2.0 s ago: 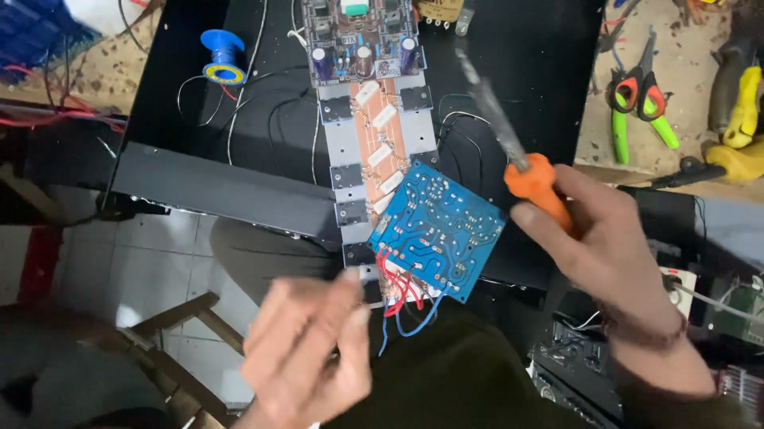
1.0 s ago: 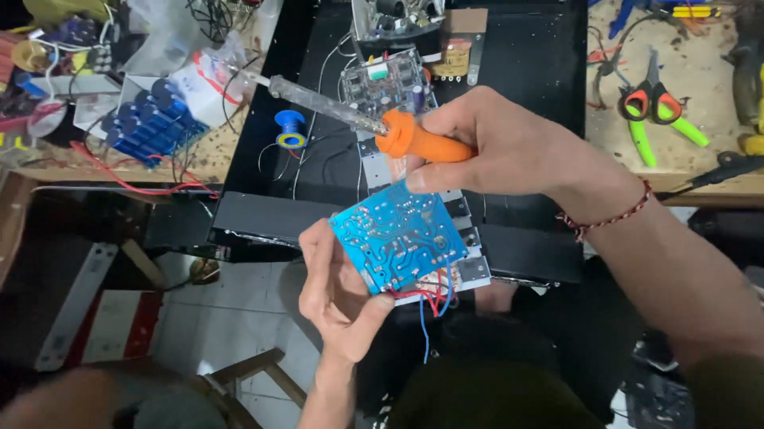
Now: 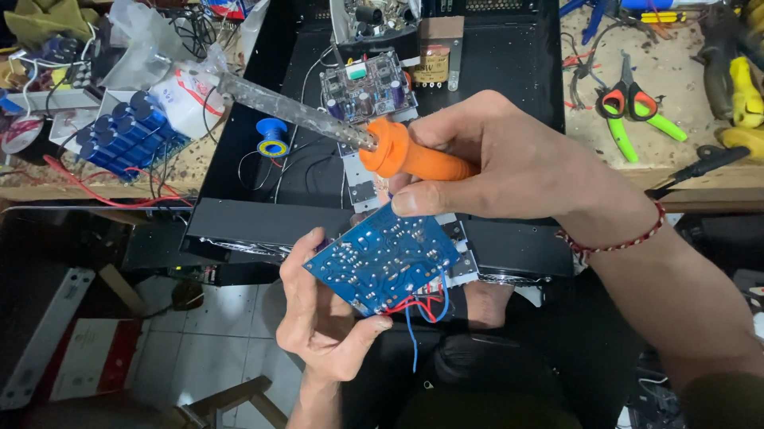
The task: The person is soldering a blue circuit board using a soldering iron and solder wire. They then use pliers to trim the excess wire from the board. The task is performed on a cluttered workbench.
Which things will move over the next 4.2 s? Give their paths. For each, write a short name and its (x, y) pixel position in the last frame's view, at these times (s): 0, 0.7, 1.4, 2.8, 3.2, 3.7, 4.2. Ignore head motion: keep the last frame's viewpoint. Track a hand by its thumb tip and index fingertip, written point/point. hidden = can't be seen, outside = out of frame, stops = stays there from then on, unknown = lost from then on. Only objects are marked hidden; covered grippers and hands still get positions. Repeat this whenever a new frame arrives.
orange-handled soldering iron: (370, 143) (388, 168) (390, 173) (379, 169) (394, 140) (422, 149) (459, 190)
blue circuit board: (382, 257) (393, 294) (394, 289) (394, 284) (393, 262) (374, 270) (360, 266)
left hand: (384, 319)/(310, 267) (398, 340)/(321, 314) (389, 325)/(317, 307) (377, 351)/(311, 300) (286, 253)/(366, 194) (273, 281)/(335, 241) (261, 294)/(310, 252)
right hand: (398, 203)/(395, 194) (426, 250)/(418, 224) (422, 259)/(438, 239) (411, 238)/(410, 223) (419, 208)/(431, 207) (423, 215)/(501, 217) (458, 249)/(451, 239)

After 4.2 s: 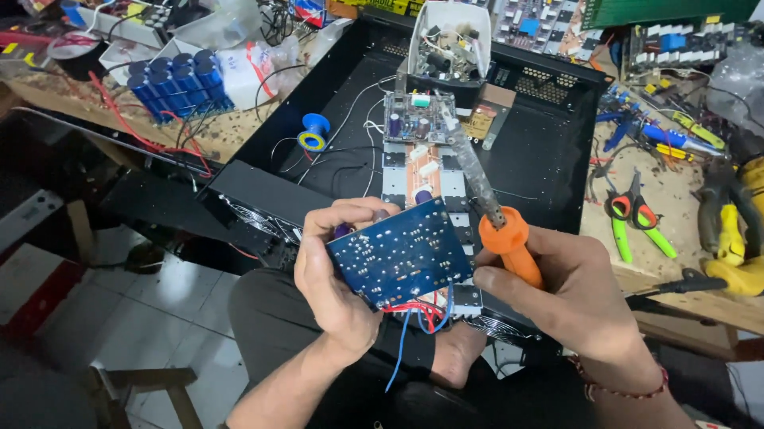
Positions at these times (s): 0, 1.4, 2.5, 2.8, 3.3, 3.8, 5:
orange-handled soldering iron: (498, 220) (489, 210) (493, 213) (503, 218) (492, 243) (510, 241) (512, 216)
blue circuit board: (399, 254) (390, 272) (403, 309) (394, 280) (369, 316) (329, 344) (309, 347)
left hand: (316, 241)/(365, 223) (309, 289)/(364, 240) (344, 381)/(396, 279) (314, 291)/(376, 247) (283, 283)/(330, 282) (303, 267)/(316, 287) (319, 276)/(316, 303)
right hand: (481, 273)/(475, 263) (468, 269)/(465, 260) (468, 271)/(464, 262) (474, 278)/(474, 267) (465, 308)/(459, 307) (474, 302)/(464, 304) (480, 275)/(472, 267)

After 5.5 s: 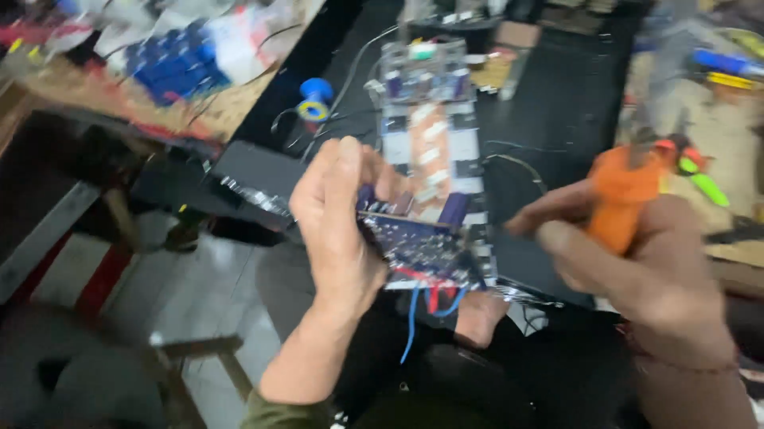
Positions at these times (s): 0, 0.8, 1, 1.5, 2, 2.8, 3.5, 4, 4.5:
orange-handled soldering iron: (630, 173) (582, 183) (580, 183) (577, 184) (573, 208) (573, 287) (565, 293) stops
blue circuit board: (418, 244) (462, 216) (454, 212) (447, 217) (416, 225) (388, 233) (385, 255) (388, 259) (391, 264)
left hand: (355, 145)/(382, 196) (414, 133)/(413, 170) (404, 126)/(430, 161) (414, 146)/(485, 153) (350, 190)/(417, 157) (318, 206)/(387, 161) (309, 250)/(376, 188) (309, 260)/(374, 193) (311, 269)/(372, 196)
right hand: (540, 228)/(521, 225) (520, 245)/(518, 242) (517, 242)/(517, 241) (512, 243)/(514, 235) (546, 244)/(556, 238) (595, 304)/(608, 267) (584, 315)/(599, 275) stops

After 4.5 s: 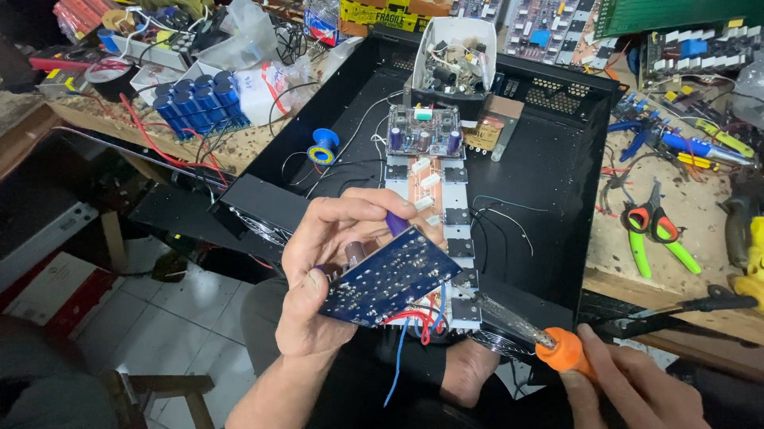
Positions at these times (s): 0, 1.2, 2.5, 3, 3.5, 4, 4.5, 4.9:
orange-handled soldering iron: (549, 342) (544, 340) (542, 337) (540, 335) (539, 333) (542, 335) (536, 333) (533, 332)
left hand: (323, 273)/(377, 222) (327, 286)/(382, 226) (327, 285)/(381, 222) (328, 273)/(378, 218) (331, 260)/(376, 210) (324, 257)/(372, 210) (327, 264)/(371, 213) (327, 265)/(369, 211)
right hand: (571, 368)/(581, 326) (565, 362)/(577, 323) (563, 356)/(575, 320) (559, 358)/(571, 327) (558, 360)/(573, 330) (561, 360)/(575, 328) (557, 357)/(568, 327) (553, 359)/(567, 325)

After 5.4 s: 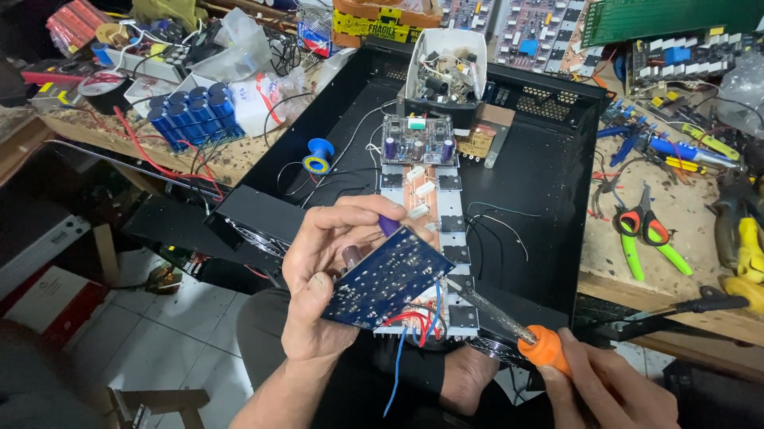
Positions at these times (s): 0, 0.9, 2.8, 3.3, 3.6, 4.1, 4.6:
orange-handled soldering iron: (530, 338) (541, 342) outside outside outside hidden hidden
blue circuit board: (387, 280) (387, 280) hidden (358, 270) (390, 281) (417, 281) (402, 297)
blue-handled cutting pliers: (621, 139) (621, 139) (621, 139) (621, 139) (622, 132) (620, 160) (723, 145)
long heatsink amplifier assembly: (423, 206) (423, 206) hidden (421, 229) stops
right hand: (550, 367)/(560, 331) (560, 366)/(572, 335) (759, 233)/outside (738, 229)/(759, 232) (648, 149)/(650, 158) (644, 138)/(657, 140) (742, 134)/(705, 141)

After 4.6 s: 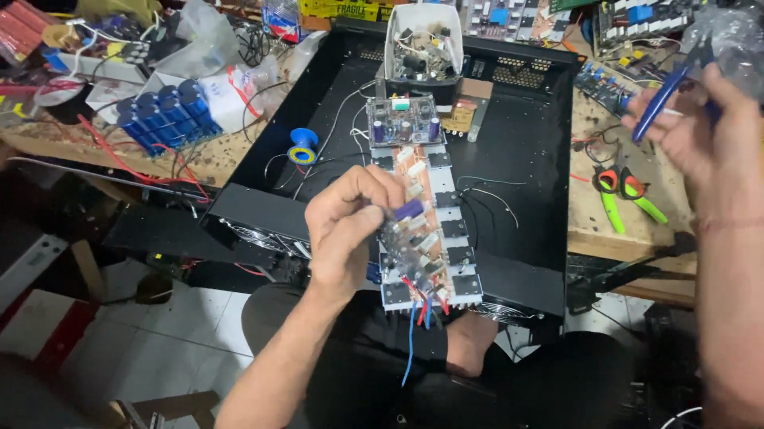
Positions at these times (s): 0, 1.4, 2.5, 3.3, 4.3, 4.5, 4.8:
blue circuit board: (409, 256) (365, 270) (432, 239) (476, 260) stops
blue-handled cutting pliers: (680, 89) (431, 319) (485, 326) (471, 361) (464, 364) stops
left hand: (373, 211)/(380, 219) (331, 212)/(332, 240) (384, 204)/(402, 195) (464, 348)/(511, 355) (507, 338)/(535, 346) (509, 346)/(524, 335) (469, 414)/(472, 387)
right hand: (695, 76)/(664, 86) (428, 349)/(450, 317) (486, 332)/(486, 336) (509, 356)/(486, 409) (498, 384)/(486, 354) (494, 376)/(500, 386) (511, 352)/(465, 382)

